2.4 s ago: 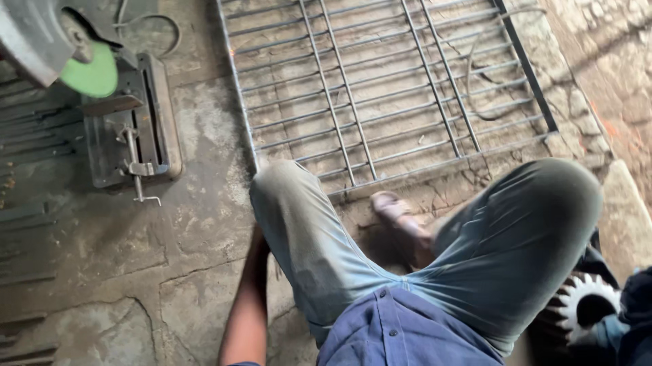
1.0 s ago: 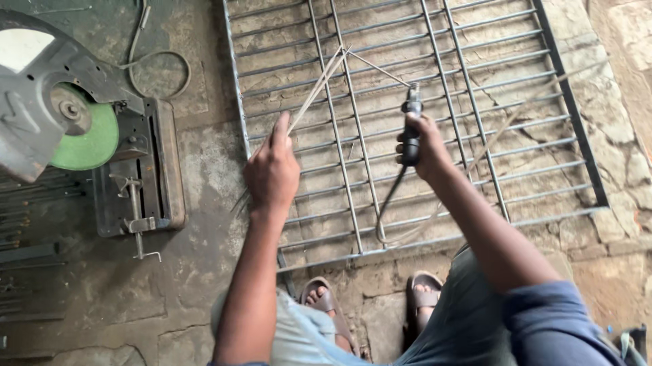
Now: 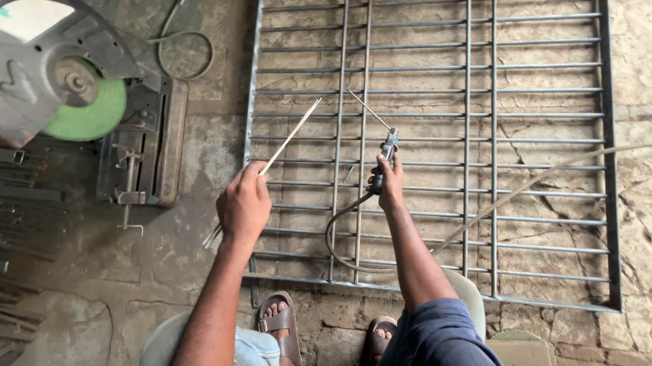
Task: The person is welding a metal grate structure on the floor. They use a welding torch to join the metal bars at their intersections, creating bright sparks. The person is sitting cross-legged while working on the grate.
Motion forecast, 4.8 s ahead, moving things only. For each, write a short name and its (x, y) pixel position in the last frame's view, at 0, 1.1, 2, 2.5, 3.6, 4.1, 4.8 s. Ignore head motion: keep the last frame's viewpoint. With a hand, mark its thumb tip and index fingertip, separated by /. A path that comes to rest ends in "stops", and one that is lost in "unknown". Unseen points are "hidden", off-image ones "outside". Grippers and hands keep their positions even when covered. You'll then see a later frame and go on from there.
welding electrode holder with cable: (386, 160) (381, 159) (383, 157) (383, 157) (407, 160) (402, 159) (402, 160)
bunch of thin welding rods: (264, 170) (265, 170) (263, 173) (264, 174) (278, 171) stops
right hand: (378, 153)/(382, 149) (375, 154)/(379, 150) (373, 155)/(380, 148) (374, 156)/(381, 148) (401, 156)/(406, 152) (397, 154)/(405, 148) (397, 155)/(400, 151)

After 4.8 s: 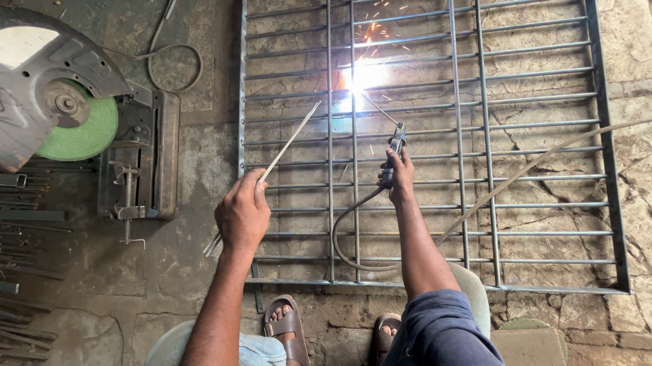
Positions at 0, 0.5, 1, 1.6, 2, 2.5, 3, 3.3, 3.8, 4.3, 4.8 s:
welding electrode holder with cable: (394, 154) (393, 156) (392, 158) (392, 160) (384, 195) (377, 198) (376, 197) (375, 198) (370, 200) (372, 202) (376, 199)
bunch of thin welding rods: (263, 178) (264, 177) (258, 181) (250, 206) (261, 205) stops
left hand: (261, 184)/(261, 170) (261, 184)/(262, 171) (254, 187)/(255, 173) (248, 213)/(249, 199) (259, 212)/(261, 198) stops
right hand: (389, 149)/(392, 144) (391, 149)/(390, 146) (391, 150)/(389, 150) (396, 152)/(388, 156) (377, 193)/(383, 185) (370, 197)/(377, 189) (369, 198)/(376, 188) (368, 198)/(375, 189) (359, 200)/(375, 188) (365, 200)/(378, 190) (367, 199)/(377, 188)

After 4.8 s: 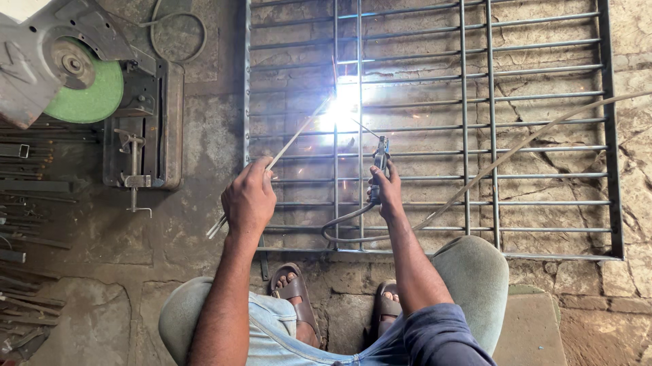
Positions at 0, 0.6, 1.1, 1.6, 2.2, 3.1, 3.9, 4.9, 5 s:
welding electrode holder with cable: (380, 168) (400, 166) (398, 168) (397, 168) (395, 169) (396, 170) (338, 236) (376, 214) (375, 214)
right hand: (372, 168)/(381, 158) (391, 165)/(399, 159) (392, 166)/(401, 158) (390, 166)/(398, 158) (387, 166)/(397, 159) (390, 167)/(399, 157) (349, 226)/(336, 231) (368, 213)/(377, 203) (368, 213)/(377, 203)

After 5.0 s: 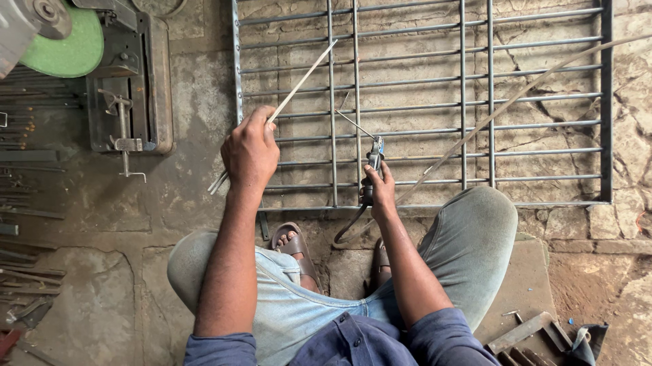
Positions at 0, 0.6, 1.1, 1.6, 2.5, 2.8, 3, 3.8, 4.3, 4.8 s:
welding electrode holder with cable: (373, 169) (371, 168) (368, 169) (371, 170) (372, 169) (374, 167) (390, 165) (389, 168) stops
right hand: (366, 167)/(375, 159) (362, 169)/(373, 158) (355, 173)/(381, 158) (361, 171)/(376, 160) (363, 168)/(375, 158) (367, 167)/(382, 157) (382, 163)/(393, 156) (384, 166)/(390, 160) (381, 168)/(390, 160) (377, 169)/(392, 160)

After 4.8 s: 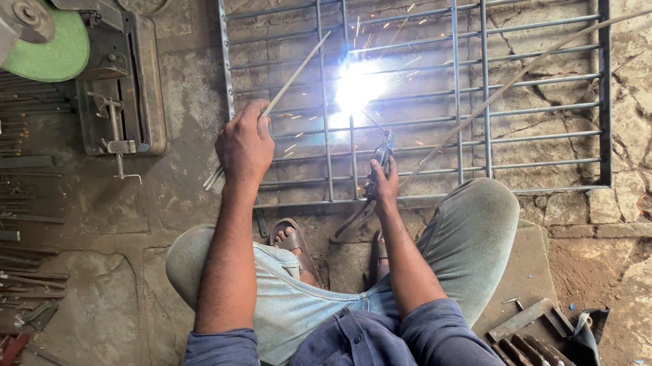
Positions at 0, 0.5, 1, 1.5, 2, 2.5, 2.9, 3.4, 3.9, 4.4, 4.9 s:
welding electrode holder with cable: (381, 162) (384, 163) (387, 164) (387, 163) (487, 127) (553, 136) (603, 143) (363, 213) (377, 203) stops
bunch of thin welding rods: (267, 111) (266, 110) (266, 110) (266, 110) (259, 109) (226, 120) (216, 131) (247, 136) (261, 147) stops
left hand: (265, 118)/(265, 104) (265, 118)/(265, 104) (264, 119)/(264, 106) (262, 119)/(263, 106) (254, 118)/(254, 105) (220, 131)/(221, 115) (218, 134)/(215, 119) (245, 142)/(246, 129) (264, 149)/(266, 134) stops
right hand: (372, 161)/(387, 152) (380, 159)/(387, 152) (386, 159)/(386, 151) (386, 156)/(386, 148) (496, 142)/(482, 128) (597, 235)/(642, 237) (544, 166)/(613, 147) (353, 216)/(359, 205) (375, 203)/(377, 197) (372, 202)/(377, 196) (370, 200)/(374, 192)

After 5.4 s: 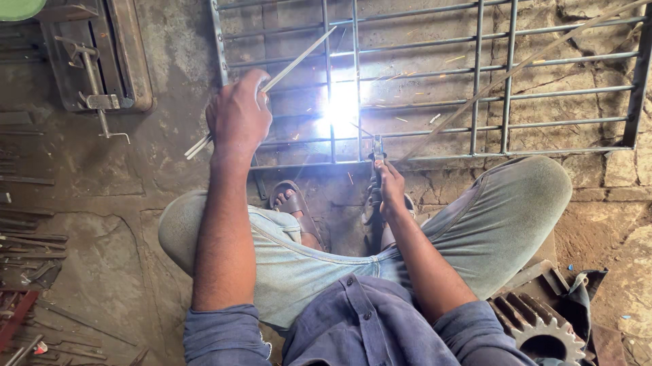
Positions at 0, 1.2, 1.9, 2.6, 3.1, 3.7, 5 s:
welding electrode holder with cable: (378, 164) (378, 162) (400, 161) (398, 161) (398, 162) (397, 164) (403, 153)
right hand: (378, 161)/(374, 156) (378, 160)/(379, 155) (396, 163)/(398, 156) (394, 161)/(397, 155) (395, 160)/(395, 155) (396, 161)/(395, 157) (402, 152)/(398, 149)

